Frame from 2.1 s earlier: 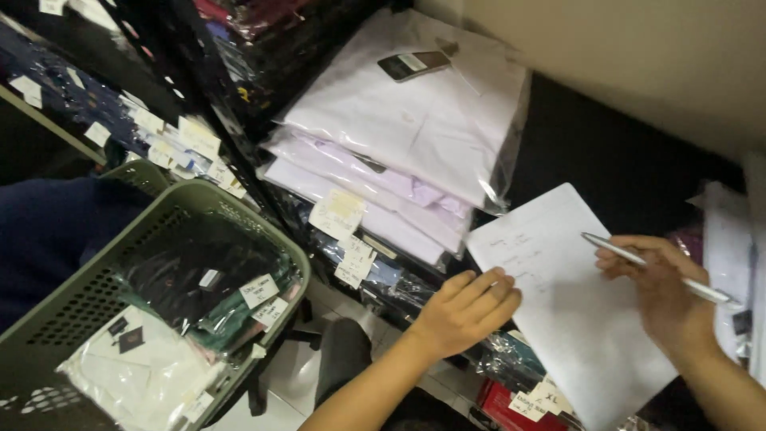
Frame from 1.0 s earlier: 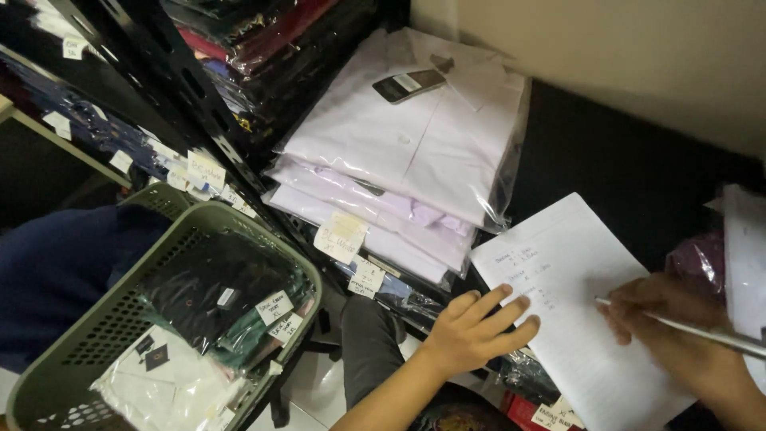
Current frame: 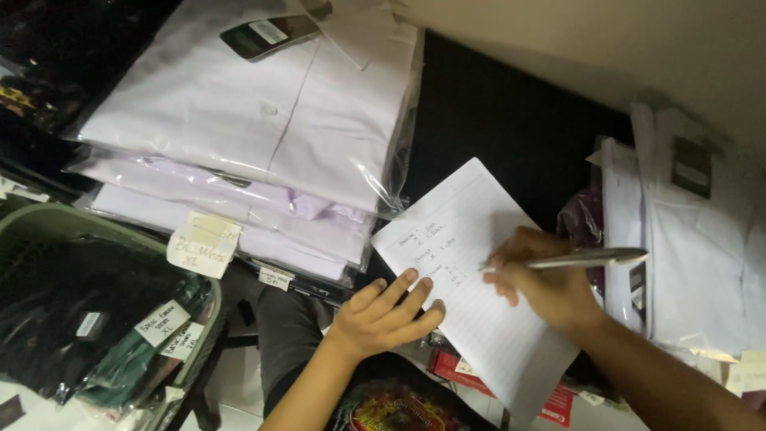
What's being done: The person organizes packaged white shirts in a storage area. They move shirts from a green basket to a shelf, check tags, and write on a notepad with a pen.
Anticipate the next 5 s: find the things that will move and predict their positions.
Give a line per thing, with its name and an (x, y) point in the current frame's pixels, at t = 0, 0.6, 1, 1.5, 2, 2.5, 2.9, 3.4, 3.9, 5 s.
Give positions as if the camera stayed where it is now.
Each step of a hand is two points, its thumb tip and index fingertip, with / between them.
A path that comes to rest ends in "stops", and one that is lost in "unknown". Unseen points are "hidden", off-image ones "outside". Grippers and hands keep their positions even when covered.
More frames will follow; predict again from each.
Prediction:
silver pen: (565, 260) (531, 298) (524, 301) (526, 303) (530, 303) (532, 300) (532, 301) (537, 299) (549, 293) (537, 305)
right hand: (497, 264)/(496, 273) (460, 300)/(479, 304) (451, 289)/(478, 310) (457, 287)/(480, 307) (457, 287)/(484, 307) (462, 283)/(487, 305) (461, 284)/(489, 307) (469, 283)/(492, 303) (470, 281)/(484, 299) (465, 290)/(495, 306)

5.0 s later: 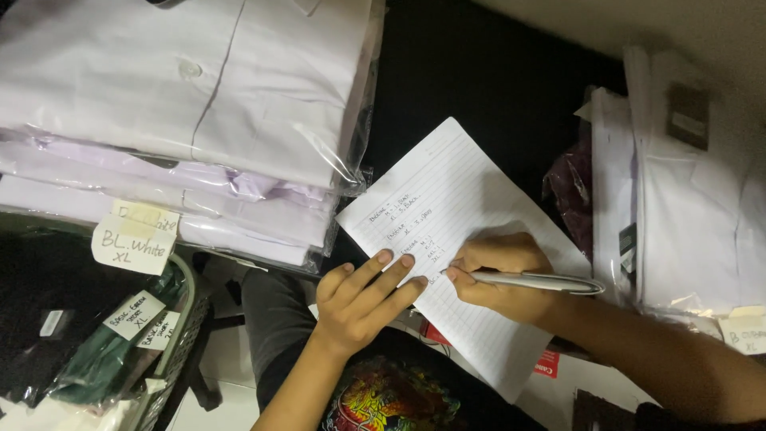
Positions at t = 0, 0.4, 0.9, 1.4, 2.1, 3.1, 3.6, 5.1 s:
silver pen: (523, 280) (525, 278) (524, 276) (526, 275) (531, 275) (531, 276) (534, 273) (545, 266)
right hand: (446, 268)/(478, 284) (451, 265)/(484, 280) (451, 251)/(472, 278) (451, 248)/(476, 278) (459, 244)/(477, 278) (459, 244)/(480, 279) (464, 246)/(483, 280) (465, 243)/(498, 274)

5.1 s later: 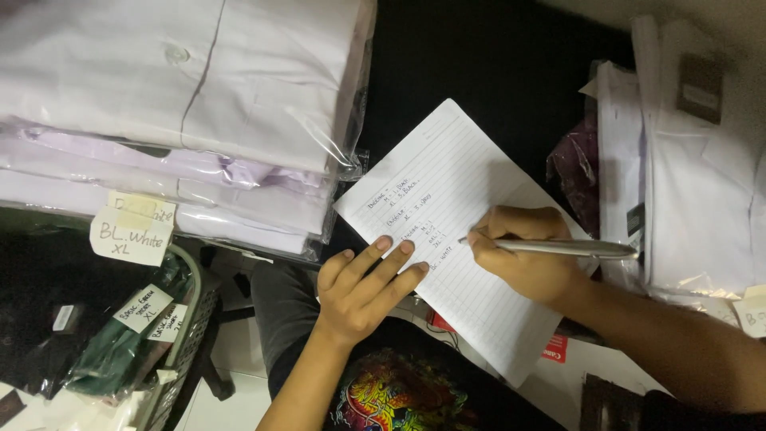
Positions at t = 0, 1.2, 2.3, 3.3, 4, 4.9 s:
silver pen: (551, 247) (574, 207) (551, 247) (543, 255) (536, 256) (536, 258)
left hand: (418, 268)/(424, 266) (407, 291)/(444, 287) (434, 302)/(444, 290) (442, 273)/(444, 282) (439, 276)/(442, 283) (423, 299)/(449, 278)
right hand: (468, 225)/(502, 256) (501, 204)/(505, 216) (468, 270)/(463, 268) (462, 251)/(485, 261) (459, 254)/(477, 259) (463, 241)/(488, 265)

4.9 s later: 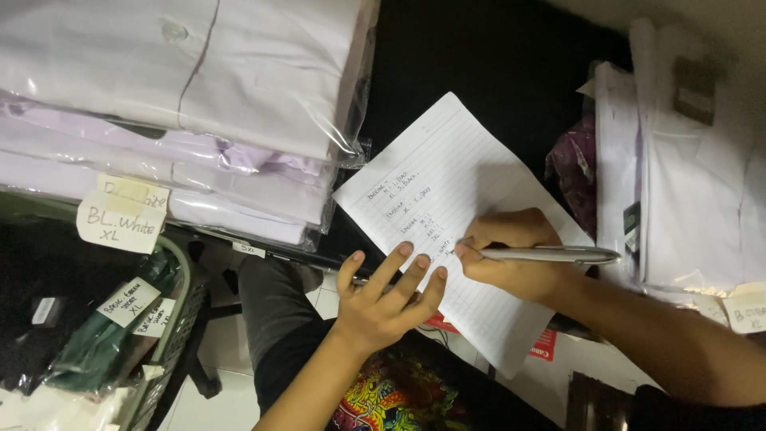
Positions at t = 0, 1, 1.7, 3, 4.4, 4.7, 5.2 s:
silver pen: (536, 254) (536, 252) (560, 233) (557, 222) (560, 254) (550, 249) (548, 251)
white shirt in clear plastic bag with dark tag: (171, 46) (171, 46) (171, 46) outside (139, 41) stops
left hand: (421, 293)/(448, 274) (420, 290)/(448, 270) (437, 271)/(439, 271) (108, 45)/outside (442, 275)/(457, 276) (439, 278)/(454, 273) (439, 281)/(455, 278)
right hand: (463, 236)/(488, 260) (486, 244)/(498, 264) (484, 232)/(483, 237) (482, 223)/(488, 242) (479, 245)/(503, 260) (468, 244)/(494, 254) (474, 236)/(490, 257)

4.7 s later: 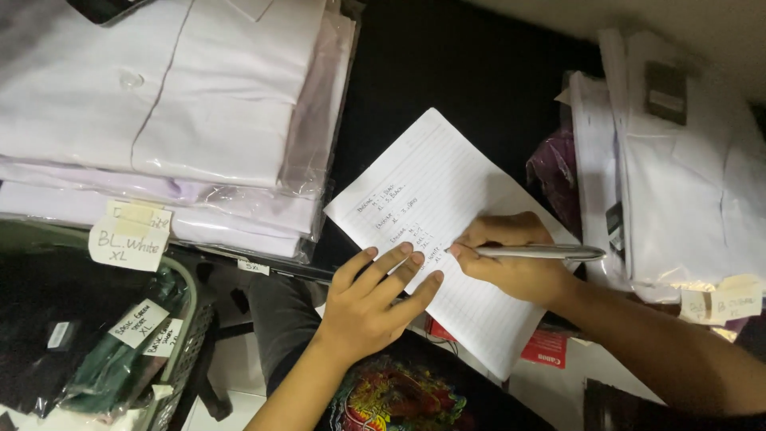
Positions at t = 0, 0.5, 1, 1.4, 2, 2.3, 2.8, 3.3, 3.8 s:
silver pen: (527, 251) (524, 253) (533, 248) (532, 273) (528, 265) stops
right hand: (451, 250)/(475, 259) (456, 243)/(471, 262) (459, 236)/(483, 259) (453, 264)/(470, 273) (452, 258)/(470, 272) stops

